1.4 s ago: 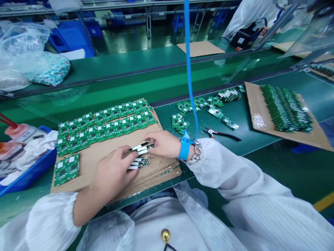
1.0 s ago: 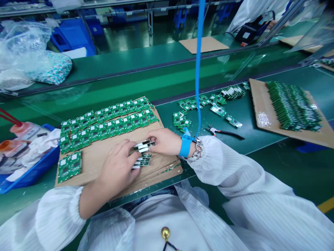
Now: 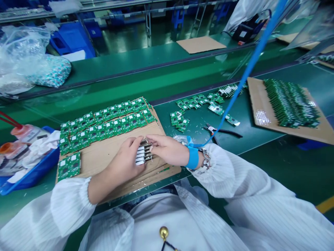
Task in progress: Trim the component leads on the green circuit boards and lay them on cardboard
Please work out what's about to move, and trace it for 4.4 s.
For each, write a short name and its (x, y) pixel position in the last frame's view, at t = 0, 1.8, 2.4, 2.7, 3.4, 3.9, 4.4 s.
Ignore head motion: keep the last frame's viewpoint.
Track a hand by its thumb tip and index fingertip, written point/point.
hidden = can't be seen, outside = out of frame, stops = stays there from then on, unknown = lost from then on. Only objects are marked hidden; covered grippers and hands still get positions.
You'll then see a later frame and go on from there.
orange and black cutting pliers: (218, 132) (220, 168) (210, 173) (213, 172) (221, 179) (234, 183) (235, 183)
stack of green circuit boards: (144, 152) (171, 172) (183, 171) (186, 171) (204, 195) (198, 184) (200, 185)
left hand: (141, 160)/(144, 138) (175, 177)/(172, 167) (191, 178)/(182, 156) (194, 178)/(184, 158) (211, 190)/(208, 195) (215, 193)/(193, 167) (209, 201)/(200, 168)
right hand: (150, 148)/(141, 145) (218, 197)/(208, 167) (220, 177)/(219, 155) (223, 172)/(222, 157) (243, 193)/(229, 181) (247, 189)/(243, 164) (247, 187)/(239, 166)

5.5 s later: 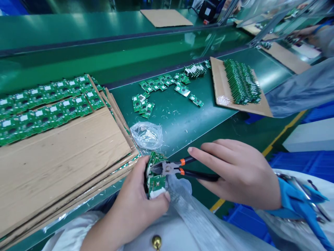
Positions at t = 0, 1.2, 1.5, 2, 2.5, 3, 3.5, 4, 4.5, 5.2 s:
orange and black cutting pliers: (184, 167) (189, 170) (185, 169) (180, 167) (187, 167) (181, 166) (178, 163) (185, 163) (182, 165) (177, 162)
stack of green circuit boards: (157, 176) (152, 186) (154, 185) (156, 189) (150, 185) (153, 187) (152, 182) (151, 182) (150, 191) (153, 186)
left hand: (165, 188)/(158, 159) (161, 204)/(150, 163) (162, 200)/(151, 162) (168, 189)/(164, 170) (163, 203)/(148, 164) (161, 203)/(151, 162) (161, 197)/(150, 160) (158, 198)/(152, 168) (160, 210)/(151, 164) (160, 199)/(153, 164)
right hand: (196, 165)/(190, 151) (202, 172)/(194, 151) (195, 168)/(190, 150) (192, 171)/(184, 155) (199, 169)/(191, 147) (189, 166)/(184, 150) (187, 164)/(184, 150) (195, 170)/(187, 147) (191, 166)/(187, 147) (189, 163)/(183, 150)

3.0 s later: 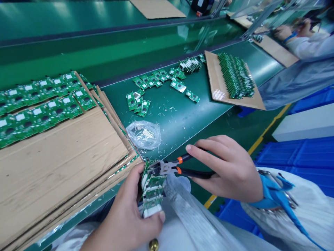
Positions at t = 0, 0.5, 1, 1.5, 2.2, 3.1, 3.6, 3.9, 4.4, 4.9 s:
orange and black cutting pliers: (181, 166) (178, 163) (185, 162) (183, 164) (177, 162) (181, 166) (173, 163) (172, 160) (192, 124) (182, 119)
stack of green circuit boards: (153, 189) (152, 184) (151, 185) (150, 194) (153, 188) (148, 206) (148, 193) (147, 185) (151, 194) (120, 205)
left hand: (162, 205)/(150, 163) (162, 199)/(148, 161) (160, 201)/(151, 168) (162, 213)/(150, 165) (162, 202)/(152, 165) (156, 226)/(144, 175) unknown
right hand: (190, 165)/(184, 149) (187, 163)/(184, 149) (195, 169)/(187, 145) (192, 165)/(186, 146) (189, 162)/(182, 149) (188, 164)/(184, 149) (186, 161)/(180, 149) (186, 160)/(179, 148) (197, 138)/(193, 120) (160, 165)/(154, 144)

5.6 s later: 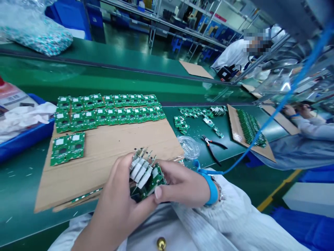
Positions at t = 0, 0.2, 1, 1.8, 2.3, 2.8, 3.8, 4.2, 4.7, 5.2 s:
stack of green circuit boards: (144, 174) (119, 176) (74, 182) (25, 199) (39, 199) (50, 197) (56, 181) (59, 182) (68, 178) (88, 171)
green circuit board: hidden hidden hidden (103, 150) (100, 144) (93, 144) (88, 142) stops
green circuit board: hidden hidden hidden hidden hidden hidden (106, 148) (114, 139) (101, 138) (101, 138)
left hand: (155, 185)/(139, 156) (131, 184)/(120, 158) (77, 183)/(80, 158) (48, 195)/(57, 183) (55, 199)/(61, 183) (63, 197)/(67, 182) (64, 179)/(74, 167) (67, 183)/(74, 169) (75, 178)/(77, 168) (95, 178)/(87, 153)
right hand: (152, 195)/(141, 184) (117, 201)/(118, 189) (58, 218)/(74, 188) (95, 151)/(94, 143) (103, 144)/(96, 125) (99, 148)/(92, 130) (102, 151)/(95, 142) (114, 138)/(113, 130) (99, 152)/(99, 147) (78, 180)/(90, 170)

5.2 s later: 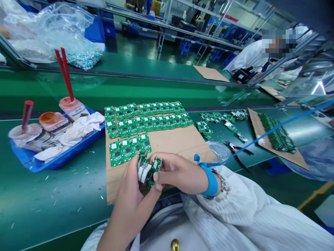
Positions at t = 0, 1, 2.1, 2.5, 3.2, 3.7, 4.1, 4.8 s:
stack of green circuit boards: (145, 171) (136, 162) (161, 151) (152, 144) (159, 155) hidden hidden hidden
green circuit board: (155, 172) (160, 146) (153, 139) stops
green circuit board: hidden hidden (172, 149) (168, 139) (162, 137) stops
green circuit board: hidden hidden hidden hidden hidden (156, 154) (159, 157) (179, 140)
left hand: (155, 178)/(139, 155) (147, 159)/(135, 148) (167, 155)/(155, 141) (158, 149)/(145, 142) (164, 156)/(157, 145) (162, 153)/(155, 145) (164, 155)/(158, 147) (184, 161)/(177, 143)
right hand: (150, 178)/(153, 171) (161, 146)/(153, 140) (165, 159)/(167, 159) (168, 141)/(171, 140) (163, 152)/(164, 152) (173, 137)/(170, 135) (173, 140)/(169, 137) (182, 139)/(184, 142)

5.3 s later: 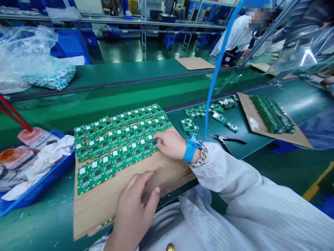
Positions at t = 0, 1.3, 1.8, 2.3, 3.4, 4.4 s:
green circuit board: hidden hidden (190, 118) (204, 132) (196, 192) (195, 176)
green circuit board: hidden hidden hidden (185, 121) (215, 192) (201, 175)
left hand: (154, 186)/(154, 176) (190, 120)/(183, 118) (188, 117)/(184, 110) (209, 126)/(198, 106) (200, 175)/(171, 143) (214, 174)/(194, 156)
right hand: (159, 144)/(153, 141) (220, 133)/(214, 131) (199, 119)/(192, 116) (183, 121)/(182, 119) (221, 193)/(210, 195) (206, 134)/(197, 133)

